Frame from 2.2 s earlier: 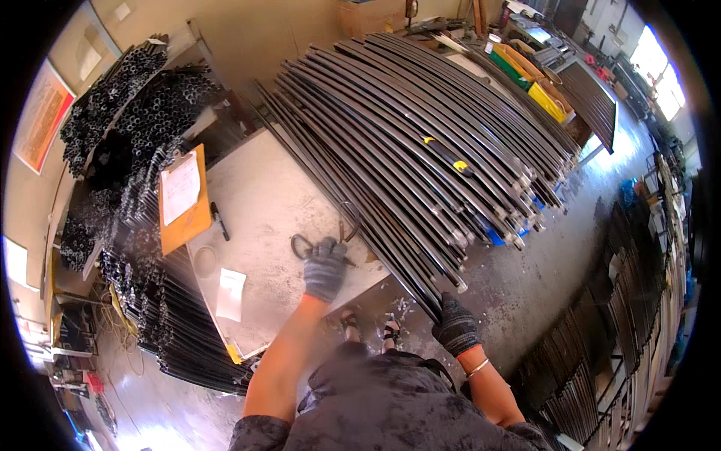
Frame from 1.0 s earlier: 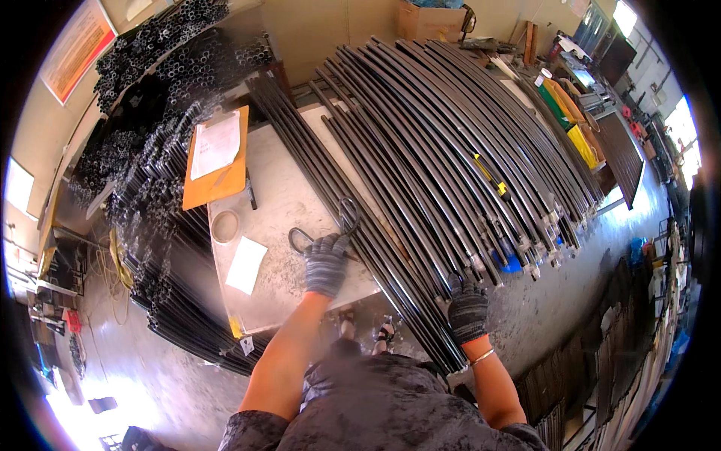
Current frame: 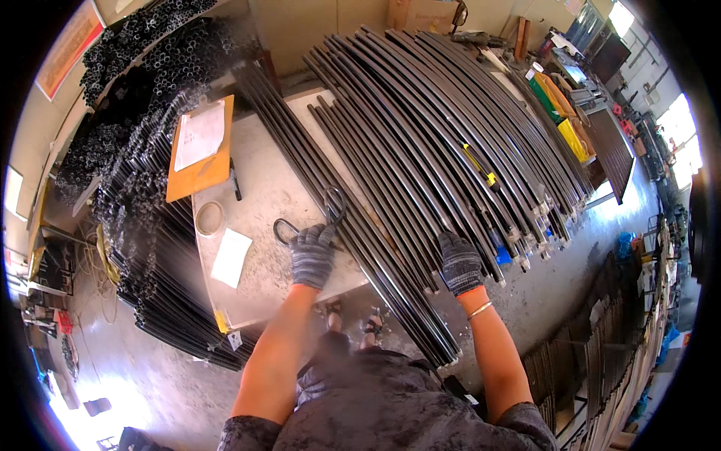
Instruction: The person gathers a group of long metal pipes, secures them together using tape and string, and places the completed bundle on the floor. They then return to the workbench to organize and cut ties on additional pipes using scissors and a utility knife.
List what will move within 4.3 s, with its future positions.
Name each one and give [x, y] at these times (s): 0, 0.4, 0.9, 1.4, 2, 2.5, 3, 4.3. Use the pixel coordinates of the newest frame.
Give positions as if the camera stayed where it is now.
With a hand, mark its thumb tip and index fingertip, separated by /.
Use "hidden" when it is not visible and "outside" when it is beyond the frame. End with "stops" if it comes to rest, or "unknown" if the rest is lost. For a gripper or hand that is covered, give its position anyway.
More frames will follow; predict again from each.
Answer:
black-handled scissors: [315, 220] [316, 221] [317, 219] [314, 220] [311, 218] [388, 144] [418, 183] [418, 183]
bunch of short metal pipes: [377, 192] [377, 192] [377, 192] [377, 192] [358, 192] [349, 197] [353, 190] [366, 221]
left hand: [330, 247]/[330, 229] [332, 245]/[330, 229] [334, 248]/[331, 227] [332, 247]/[330, 228] [325, 244]/[325, 227] [407, 172]/[399, 159] [394, 225]/[383, 199] [335, 249]/[326, 223]
right hand: [448, 251]/[445, 238] [444, 236]/[443, 228] [448, 240]/[441, 222] [425, 249]/[432, 219] [387, 261]/[410, 226] [380, 266]/[404, 233] [382, 258]/[404, 232] [402, 395]/[402, 385]

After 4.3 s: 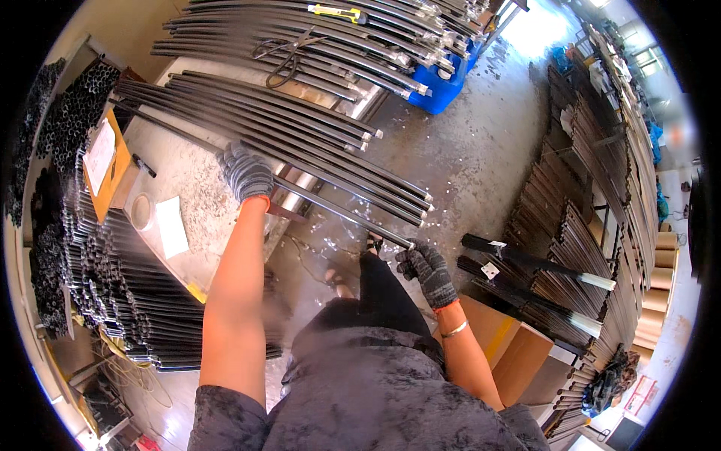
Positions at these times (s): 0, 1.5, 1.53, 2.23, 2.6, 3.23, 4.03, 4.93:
group of long metal pipes: [276, 147] [276, 147] [276, 147] [276, 147] [276, 147] [269, 161] [271, 152] [265, 133]
long dark metal pipe: [259, 173] [254, 178] [255, 178] [250, 183] [250, 178] [250, 185] [250, 185] hidden
long dark metal pipe: [270, 158] [259, 177] [260, 178] [255, 180] [256, 175] [256, 177] [256, 177] hidden
left hand: [257, 158]/[234, 141] [261, 161]/[230, 142] [265, 163]/[231, 142] [247, 156]/[233, 142] [254, 151]/[235, 137] [288, 127]/[264, 109] [286, 127]/[263, 110] [288, 127]/[277, 108]
right hand: [413, 257]/[407, 246] [392, 266]/[391, 254] [392, 264]/[389, 247] [438, 205]/[435, 194] [378, 161]/[371, 148] [352, 184]/[349, 178] [383, 183]/[386, 175] [378, 149]/[373, 142]

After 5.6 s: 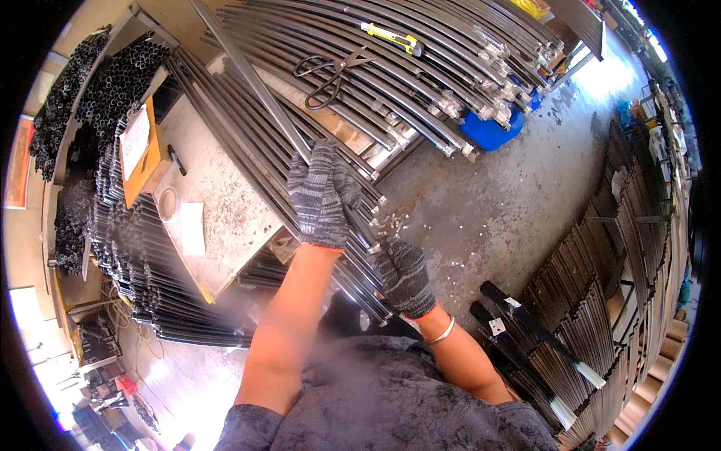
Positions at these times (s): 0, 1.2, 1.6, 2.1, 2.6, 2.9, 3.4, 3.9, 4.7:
short dark metal pipe: hidden [281, 147] [282, 147] [247, 147] [247, 147] [187, 142] [235, 167] hidden hidden
short dark metal pipe: hidden hidden hidden [298, 139] [298, 139] [298, 139] [298, 139] [295, 136] [161, 155]
left hand: [319, 143]/[324, 146] [330, 217]/[308, 195] [314, 205]/[297, 190] [291, 180]/[302, 176] [295, 189]/[301, 193] [240, 171]/[246, 177] [286, 216]/[260, 210] [318, 221]/[291, 201] [209, 171]/[217, 171]
right hand: [376, 262]/[377, 249] [365, 221]/[355, 204] [343, 218]/[335, 205] [357, 269]/[355, 249] [352, 269]/[352, 263] [380, 287]/[380, 285] [432, 230]/[431, 219] [380, 201]/[376, 196] [408, 274]/[408, 266]

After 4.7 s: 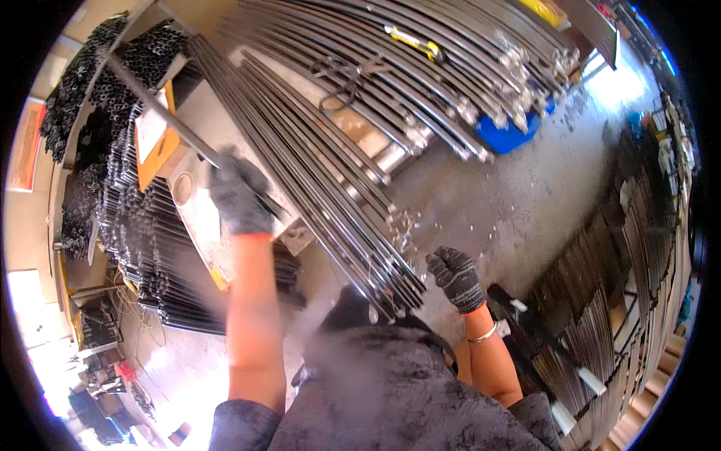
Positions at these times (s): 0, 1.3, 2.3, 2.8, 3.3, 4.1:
bunch of short metal pipes: [318, 126] [295, 136] [271, 114] [176, 136] [269, 152] [284, 138]
left hand: [236, 152]/[243, 153] [357, 179]/[345, 164] [333, 157]/[319, 134] [228, 159]/[221, 142] [316, 189]/[312, 184] [360, 182]/[351, 166]
right hand: [424, 268]/[424, 260] [389, 251]/[393, 232] [367, 261]/[364, 248] [455, 264]/[456, 252] [367, 192]/[373, 178] [391, 247]/[392, 234]

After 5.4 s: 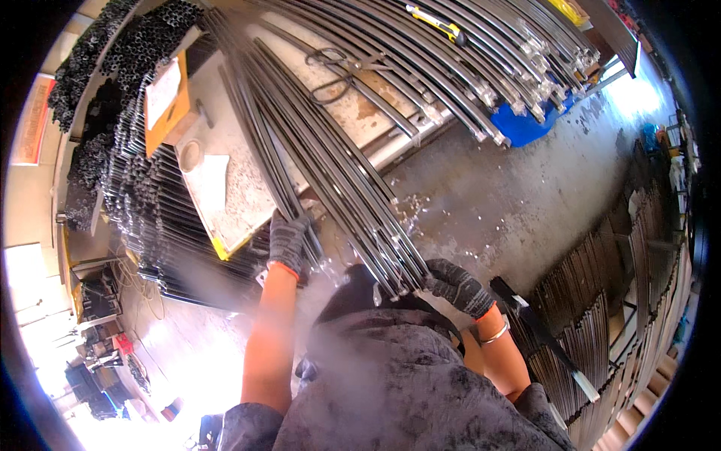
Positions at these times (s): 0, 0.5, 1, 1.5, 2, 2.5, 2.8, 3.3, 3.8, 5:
black-handled scissors: [346, 72] [346, 72] [346, 72] [346, 72] [330, 66] [335, 70] [342, 87] [455, 197] [409, 262] [376, 251]
long dark metal pipe: [344, 158] [346, 153] [336, 138] [299, 121] [278, 125] [302, 145] [302, 145] [292, 129] [291, 140] [287, 139]
left hand: [308, 214]/[301, 208] [321, 204]/[295, 181] [386, 164]/[397, 171] [366, 176]/[368, 186] [324, 206]/[307, 192] [325, 244]/[297, 221] [350, 280]/[314, 258] [356, 236]/[352, 232] [352, 251]/[360, 249] [365, 260]/[373, 263]
right hand: [430, 282]/[426, 265] [435, 273]/[433, 260] [433, 266]/[431, 268] [484, 274]/[484, 258] [342, 75]/[350, 62] [329, 75]/[337, 71] [361, 92]/[370, 76] [462, 158]/[451, 164] [437, 260]/[437, 261] [403, 242]/[416, 230]

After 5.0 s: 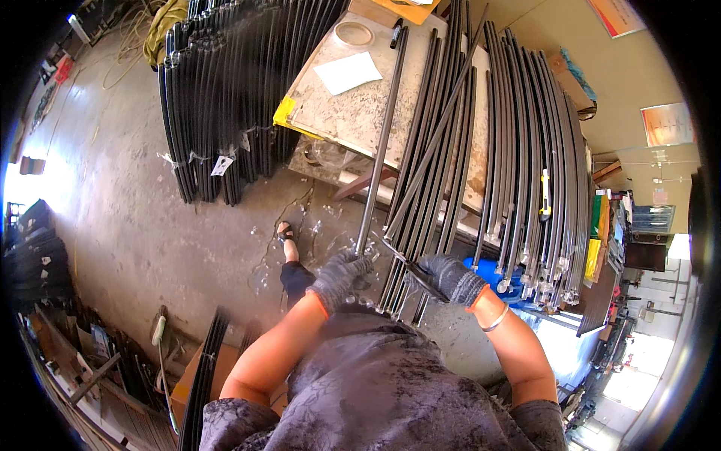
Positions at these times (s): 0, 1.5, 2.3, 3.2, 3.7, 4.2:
black-handled scissors: [412, 268] [447, 302] [462, 314] [454, 316] [512, 242] [509, 158]
left hand: [370, 259]/[370, 266] [397, 304]/[390, 300] [368, 302]/[367, 292] [347, 308]/[347, 303] [344, 287]/[329, 248] [360, 210]/[363, 208]
right hand: [413, 278]/[423, 279] [446, 315]/[440, 312] [457, 322]/[456, 319] [452, 326]/[451, 323] [509, 251]/[513, 242] [480, 245]/[484, 247]

